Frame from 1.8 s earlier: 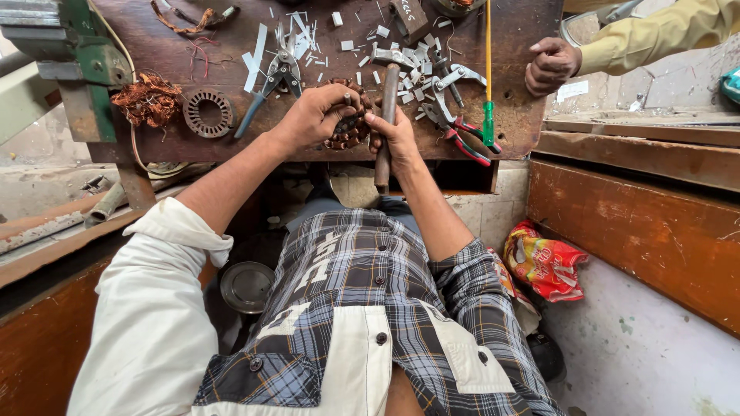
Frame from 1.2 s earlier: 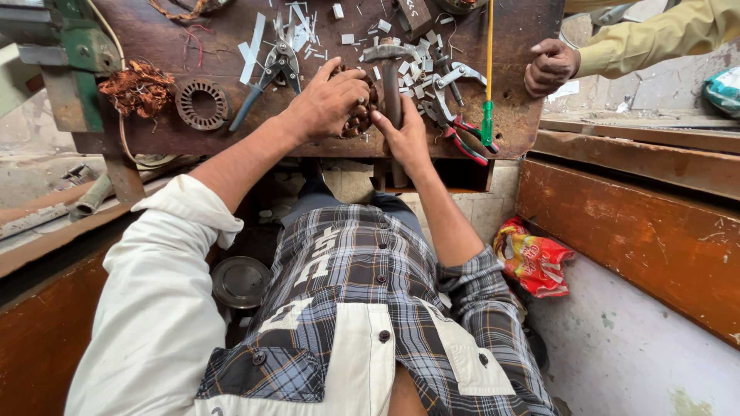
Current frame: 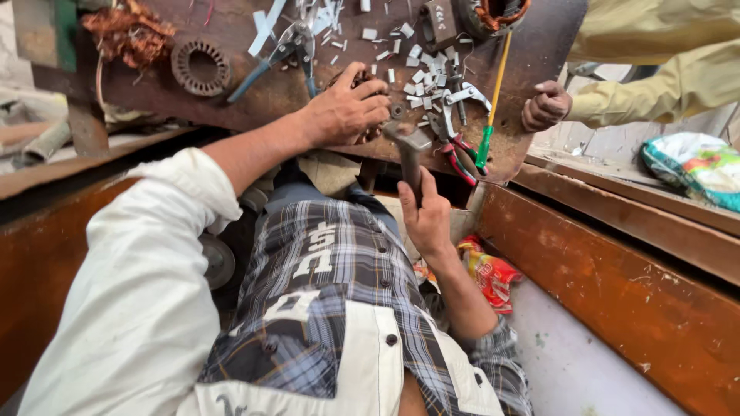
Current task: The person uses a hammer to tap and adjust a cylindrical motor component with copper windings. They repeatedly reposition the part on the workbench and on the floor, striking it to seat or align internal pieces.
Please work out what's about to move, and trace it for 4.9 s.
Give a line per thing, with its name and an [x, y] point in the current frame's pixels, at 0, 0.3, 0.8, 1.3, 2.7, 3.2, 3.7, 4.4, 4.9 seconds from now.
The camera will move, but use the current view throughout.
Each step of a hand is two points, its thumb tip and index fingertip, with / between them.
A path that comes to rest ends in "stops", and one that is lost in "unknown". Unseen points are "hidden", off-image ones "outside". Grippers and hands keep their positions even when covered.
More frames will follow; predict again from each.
hammer with dark wooden handle: [412, 173] [512, 243] [413, 163] [474, 173] [403, 128] [393, 131] [392, 206] [391, 199] [383, 157]
round copper-wound stator with steel shaft: [361, 109] [360, 99] [362, 108] [368, 105] [367, 108] [346, 121] [333, 148] [342, 136] [358, 104]
thin steel punch: hidden hidden hidden hidden hidden hidden [310, 45] [317, 69] [282, 80]
left hand: [374, 118]/[381, 112] [371, 117]/[382, 111] [372, 124]/[379, 117] [378, 120]/[387, 112] [378, 110]/[381, 98] [314, 65]/[320, 76] [301, 52]/[319, 73] [311, 63]/[323, 80] [292, 76]/[296, 74]
right hand: [411, 193]/[425, 174] [472, 247]/[453, 212] [406, 180]/[423, 164] [423, 185]/[435, 177] [373, 129]/[392, 121] [362, 129]/[383, 122] [354, 195]/[392, 200] [364, 171]/[396, 161] [376, 122]/[389, 107]

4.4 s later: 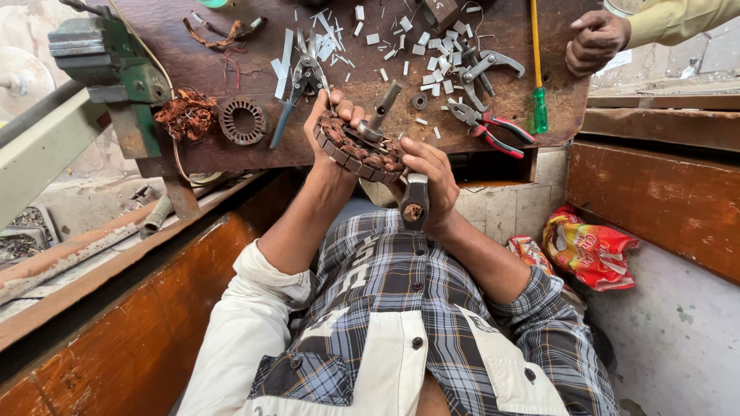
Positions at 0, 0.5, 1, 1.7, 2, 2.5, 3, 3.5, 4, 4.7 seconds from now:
hammer with dark wooden handle: [415, 194] [412, 153] [405, 160] [410, 159] [431, 153] [475, 155] [523, 174] [576, 206] [445, 150] [466, 155]
round copper-wound stator with steel shaft: [360, 147] [375, 111] [374, 116] [376, 115] [376, 112] [381, 116] [379, 123] [380, 117] [377, 121] [382, 123]
thin steel punch: [327, 92] [302, 112] [382, 107] [390, 120] [386, 111] hidden hidden hidden hidden hidden
left hand: [321, 89]/[334, 100] [309, 106]/[312, 103] [384, 114]/[388, 102] [388, 125]/[393, 115] [385, 113]/[394, 105] [393, 129]/[406, 115] [388, 127]/[399, 114] [389, 131]/[399, 113] [385, 128]/[407, 114] [395, 127]/[405, 113]
right hand: [384, 174]/[408, 156] [395, 122]/[406, 103] [391, 125]/[395, 116] [393, 125]/[395, 120] [412, 122]/[414, 112] [470, 166]/[469, 156] [465, 181]/[465, 164] [449, 168]/[462, 155] [444, 170]/[458, 161] [444, 175]/[461, 174]

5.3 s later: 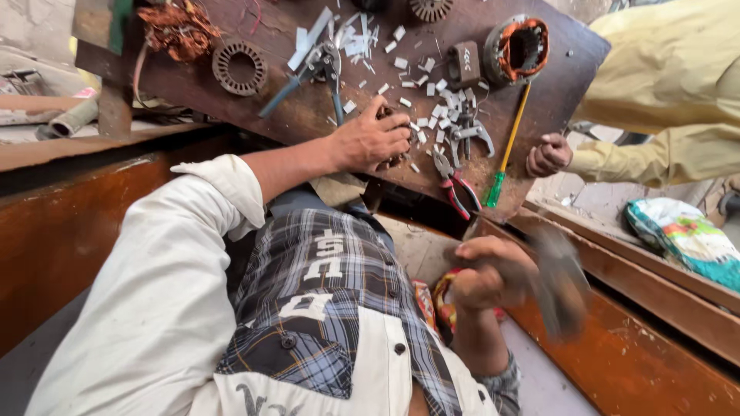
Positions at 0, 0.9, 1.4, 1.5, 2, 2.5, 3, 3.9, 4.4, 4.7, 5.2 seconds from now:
hammer with dark wooden handle: [526, 275] [438, 200] [413, 157] [413, 150] [418, 127] [418, 128] [416, 190] [546, 353] [419, 179] [438, 200] [476, 204]
round copper-wound stator with steel shaft: [380, 136] [378, 130] [379, 126] [378, 128] [376, 123] [376, 123] [376, 120] [375, 122] [381, 120] [374, 128] [381, 120]
left hand: [392, 151]/[404, 143] [384, 132]/[400, 128] [386, 121]/[388, 115] [390, 119]/[392, 117] [385, 131]/[394, 126] [383, 138]/[394, 130] [388, 137]/[402, 130] [385, 138]/[397, 134] [384, 137]/[397, 129] [388, 141]/[401, 135] [381, 139]/[400, 128]
right hand: [473, 250]/[469, 225] [406, 195]/[416, 191] [389, 148]/[412, 144] [388, 138]/[407, 132] [393, 129]/[407, 122] [395, 130]/[408, 128] [414, 207]/[417, 206] [428, 212]/[426, 217] [424, 211]/[419, 215] [428, 219]/[424, 222] [429, 200]/[418, 208]

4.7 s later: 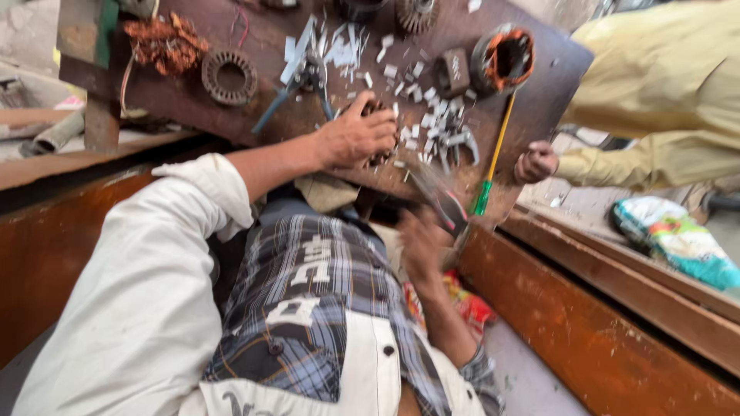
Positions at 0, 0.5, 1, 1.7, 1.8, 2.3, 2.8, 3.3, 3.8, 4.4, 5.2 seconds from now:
hammer with dark wooden handle: [432, 206] [470, 210] [504, 276] [485, 256] [449, 180] [441, 167] stops
round copper-wound stator with steel shaft: [368, 134] [375, 126] [376, 126] [371, 125] [376, 120] [357, 96] [348, 96] [407, 125] [424, 132] [392, 160] [386, 189]
thin steel punch: hidden hidden hidden hidden hidden [342, 64] [357, 73] [376, 83] [394, 99] [383, 147] [370, 206]
left hand: [382, 147]/[395, 141] [376, 145]/[394, 134] [382, 142]/[397, 134] [380, 135]/[391, 125] [385, 131]/[391, 122] [352, 65]/[352, 68] [331, 66]/[352, 70] [386, 82]/[397, 92] [397, 96]/[412, 104] [372, 161]/[378, 125] [386, 178]/[386, 197]
right hand: [423, 225]/[419, 227] [424, 205]/[413, 214] [421, 209]/[418, 215] [465, 242]/[447, 229] [438, 194]/[433, 194] [358, 151]/[387, 129] [368, 156]/[385, 140] [413, 156]/[431, 131] [427, 155]/[435, 131] [404, 170]/[401, 156] [396, 204]/[390, 179]

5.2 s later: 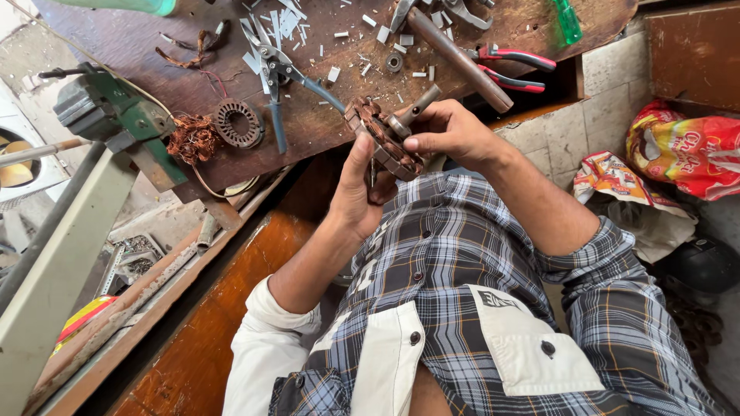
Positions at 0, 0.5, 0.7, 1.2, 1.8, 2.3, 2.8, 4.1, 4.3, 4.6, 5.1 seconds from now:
round copper-wound stator with steel shaft: [384, 139] [402, 131] [417, 134] [472, 156] [468, 151] [452, 144] [432, 145] [371, 159] [371, 169] [366, 175] [370, 196]
thin steel punch: [372, 171] [382, 164] [401, 155] [454, 129] [448, 124] hidden hidden [343, 163] [338, 153] [339, 154] hidden
left hand: [359, 137]/[390, 147] [386, 125]/[411, 132] [411, 130]/[418, 127] [459, 181]/[479, 134] [460, 173]/[478, 126] [440, 128]/[466, 141] [388, 126]/[451, 120] [386, 207]/[351, 119] [393, 219]/[340, 122] [380, 229]/[344, 123] [388, 218]/[326, 170]
right hand: [410, 144]/[392, 120] [428, 146]/[414, 116] [440, 157]/[433, 123] [471, 182]/[500, 159] [468, 172]/[496, 148] [458, 166]/[481, 133] [440, 167]/[455, 131] [404, 163]/[416, 133] [405, 171]/[412, 146] [407, 162]/[404, 161] [417, 198]/[406, 168]

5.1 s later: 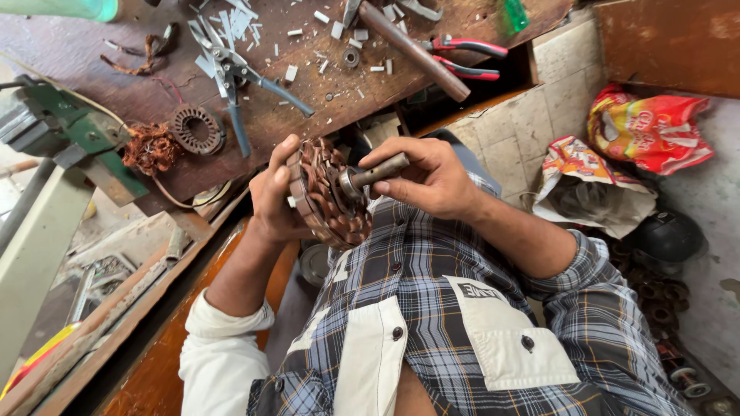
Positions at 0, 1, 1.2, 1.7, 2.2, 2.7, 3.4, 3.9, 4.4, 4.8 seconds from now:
hammer with dark wooden handle: [405, 44] [405, 44] [405, 44] [405, 44] [405, 44] [405, 44] [401, 39] [408, 111] [468, 66] [424, 63]
round copper-wound stator with steel shaft: [331, 192] [331, 80] [335, 77] [333, 76] [334, 78] [338, 79] [339, 80] [341, 79] [338, 73] [334, 66]
thin steel punch: hidden hidden [306, 64] [328, 61] [345, 67] [347, 72] hidden hidden hidden hidden
left hand: [354, 213]/[280, 167] [261, 87]/[266, 82] [316, 74]/[318, 65] [337, 68]/[340, 57] [346, 73]/[351, 61] [351, 76]/[352, 69] [357, 81]/[356, 68] [362, 80]/[358, 61] [360, 84]/[356, 63] [356, 80]/[353, 59]
right hand: [379, 190]/[366, 162] [358, 96]/[354, 71] [359, 91]/[356, 68] [357, 91]/[353, 72] [358, 91]/[354, 70] [359, 88]/[354, 70] [406, 68]/[419, 26] [428, 137]/[433, 93] [453, 132]/[461, 83] [429, 113]/[436, 64]

